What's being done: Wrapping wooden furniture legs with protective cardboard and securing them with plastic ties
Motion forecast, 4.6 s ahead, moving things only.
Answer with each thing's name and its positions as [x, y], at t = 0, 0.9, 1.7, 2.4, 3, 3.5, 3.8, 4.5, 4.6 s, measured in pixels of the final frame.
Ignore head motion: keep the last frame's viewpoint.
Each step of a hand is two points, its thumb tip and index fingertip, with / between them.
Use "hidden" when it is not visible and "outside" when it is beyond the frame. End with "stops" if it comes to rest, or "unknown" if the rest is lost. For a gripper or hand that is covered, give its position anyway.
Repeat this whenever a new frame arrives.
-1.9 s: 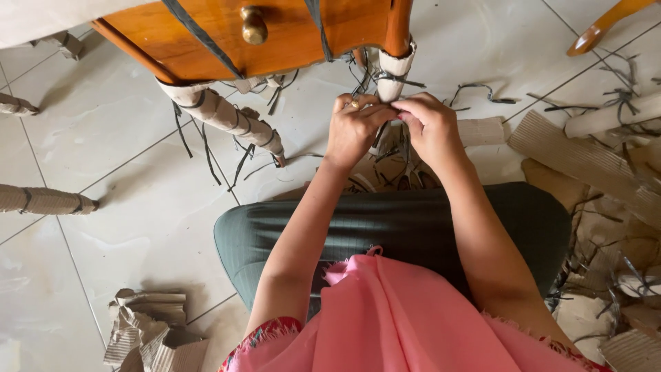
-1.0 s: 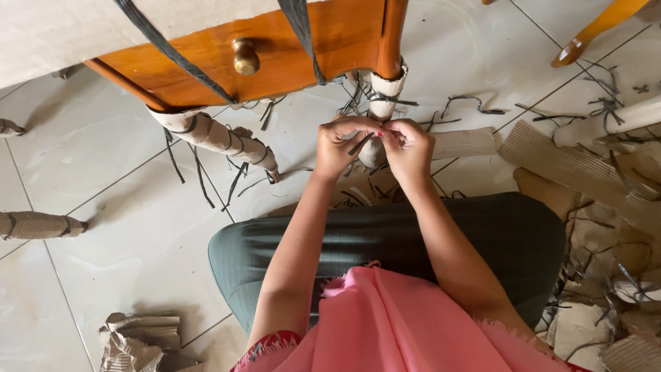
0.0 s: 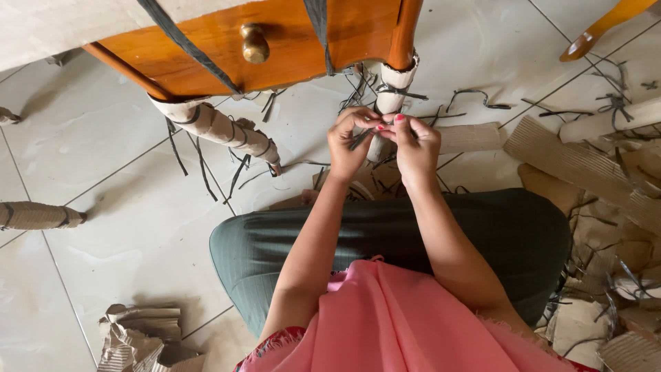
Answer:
dark plastic tie with a wide shiny end: [368, 132] [377, 117] [382, 116] [381, 112] [379, 115] [385, 111] [377, 104] stops
left hand: [381, 123]/[378, 125] [370, 96]/[367, 102] [371, 102]/[370, 94] [380, 111]/[383, 113] [377, 116]/[383, 116] [379, 116]/[380, 116] [381, 117]/[377, 114] [379, 117]/[368, 106] [381, 122]/[364, 105]
right hand: [399, 113]/[387, 120] [387, 139]/[391, 148] [386, 124]/[384, 131] [378, 117]/[369, 121] [381, 113]/[390, 109] [378, 115]/[396, 117] [377, 110]/[373, 112] [389, 113]/[380, 115] [389, 113]/[381, 112]

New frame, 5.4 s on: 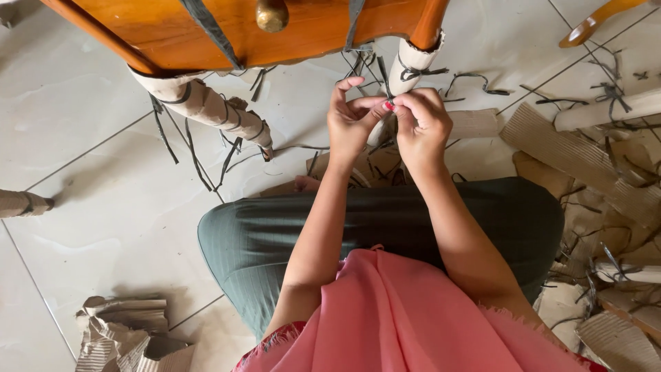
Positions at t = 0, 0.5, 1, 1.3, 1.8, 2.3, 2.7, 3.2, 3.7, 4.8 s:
dark plastic tie with a wide shiny end: [387, 91] [386, 91] [398, 100] [412, 101] stops
left hand: [392, 104]/[364, 81] [383, 108]/[365, 88] [383, 94]/[371, 100] [376, 128]/[373, 125] [404, 198]/[404, 191] [402, 197]/[402, 195] [400, 196]/[403, 194] [398, 198]/[402, 196] [405, 196]/[420, 197] [431, 171]/[444, 168]
right hand: [398, 100]/[395, 102] [391, 101]/[389, 101] [412, 105]/[410, 112] [452, 132]/[457, 116] [410, 192]/[402, 188] [404, 171]/[400, 159] [403, 168]/[401, 176] [403, 172]/[400, 175] [417, 169]/[424, 162] [429, 112]/[432, 114]

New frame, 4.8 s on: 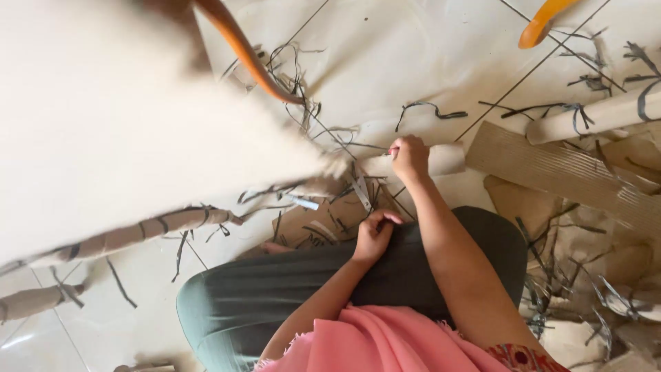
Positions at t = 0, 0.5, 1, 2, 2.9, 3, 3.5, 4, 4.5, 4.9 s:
thin dark plastic tie: [390, 152] [370, 217] [342, 223] [361, 217] [381, 218] [371, 218] [374, 197] [360, 235] [332, 230] [331, 205]
left hand: [389, 224]/[400, 221] [359, 218]/[361, 209] [312, 227]/[316, 222] [316, 231]/[321, 229] [366, 262]/[367, 264] [368, 265]/[366, 265] [346, 250]/[351, 259] [321, 238]/[330, 247] [301, 221]/[312, 229] [287, 227]/[302, 218]
right hand: [392, 150]/[394, 151] [377, 212]/[375, 209] [371, 219]/[367, 217] [403, 199]/[403, 205] [378, 219]/[377, 215] [376, 221]/[370, 208] [381, 204]/[383, 202] [393, 183]/[391, 183] [354, 246]/[355, 242] [366, 216]/[364, 220]

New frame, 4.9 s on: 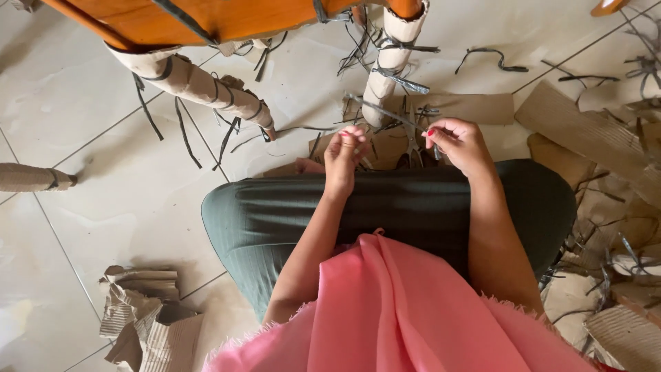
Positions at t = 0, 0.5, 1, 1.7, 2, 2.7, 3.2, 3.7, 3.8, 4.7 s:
thin dark plastic tie: [395, 116] [386, 120] [318, 85] [439, 97] [441, 93] [379, 109] [371, 105] [378, 112] stops
left hand: [345, 130]/[357, 128] [390, 135]/[392, 137] [344, 107]/[346, 115] [415, 159]/[413, 160] [399, 162]/[399, 163] [358, 110]/[357, 103] [355, 73]/[367, 71] [375, 110]/[379, 112] [380, 111]/[382, 112] [383, 115]/[383, 110]
right hand: [428, 131]/[426, 135] [395, 148]/[395, 155] [417, 170]/[412, 173] [432, 116]/[429, 119] [439, 112]/[434, 115] [413, 90]/[414, 82] [393, 85]/[389, 88] [391, 109]/[389, 106] [391, 116]/[390, 112] [382, 118]/[384, 107]

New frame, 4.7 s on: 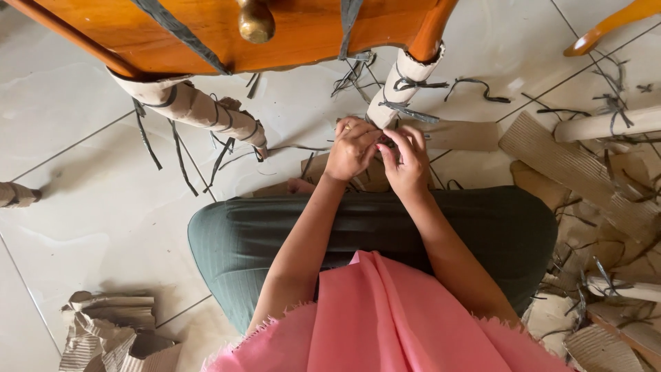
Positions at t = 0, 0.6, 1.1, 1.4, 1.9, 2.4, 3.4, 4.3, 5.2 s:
thin dark plastic tie: [382, 138] [373, 130] [375, 132] [373, 139] [369, 138] [368, 127] [365, 124] [373, 130] [371, 127]
left hand: [381, 139]/[381, 135] [371, 128]/[369, 126] [374, 147]/[365, 124] [379, 150]/[372, 139] [354, 133]/[363, 132] [345, 128]/[353, 121] [335, 127]/[349, 121] [378, 133]/[379, 125] [366, 125]/[366, 123]
right hand: [382, 144]/[385, 133] [386, 135]/[376, 137] [388, 141]/[380, 137] [383, 141]/[379, 140] [387, 138]/[380, 138] [408, 130]/[405, 126] [384, 120]/[385, 132] [380, 135]/[380, 133] [378, 128]/[373, 129]

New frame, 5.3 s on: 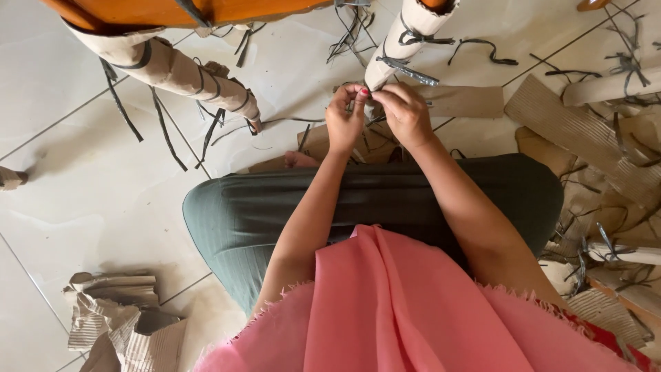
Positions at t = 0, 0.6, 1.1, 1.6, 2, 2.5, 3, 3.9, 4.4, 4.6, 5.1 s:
left hand: [363, 90]/[365, 89] [370, 101]/[341, 70] [373, 100]/[334, 84] [372, 100]/[337, 83] [374, 101]/[348, 86] [370, 103]/[350, 102] [363, 96]/[348, 106] [388, 166]/[390, 161] [385, 166]/[394, 161] [392, 167]/[403, 165] [463, 152]/[481, 159]
right hand: [381, 92]/[372, 94] [380, 95]/[373, 94] [379, 97]/[377, 95] [380, 98]/[378, 95] [381, 99]/[377, 97] [388, 96]/[387, 98] [392, 93]/[398, 100] [405, 154]/[410, 148] [408, 152]/[412, 147] [432, 147]/[435, 141] [506, 143]/[504, 136]

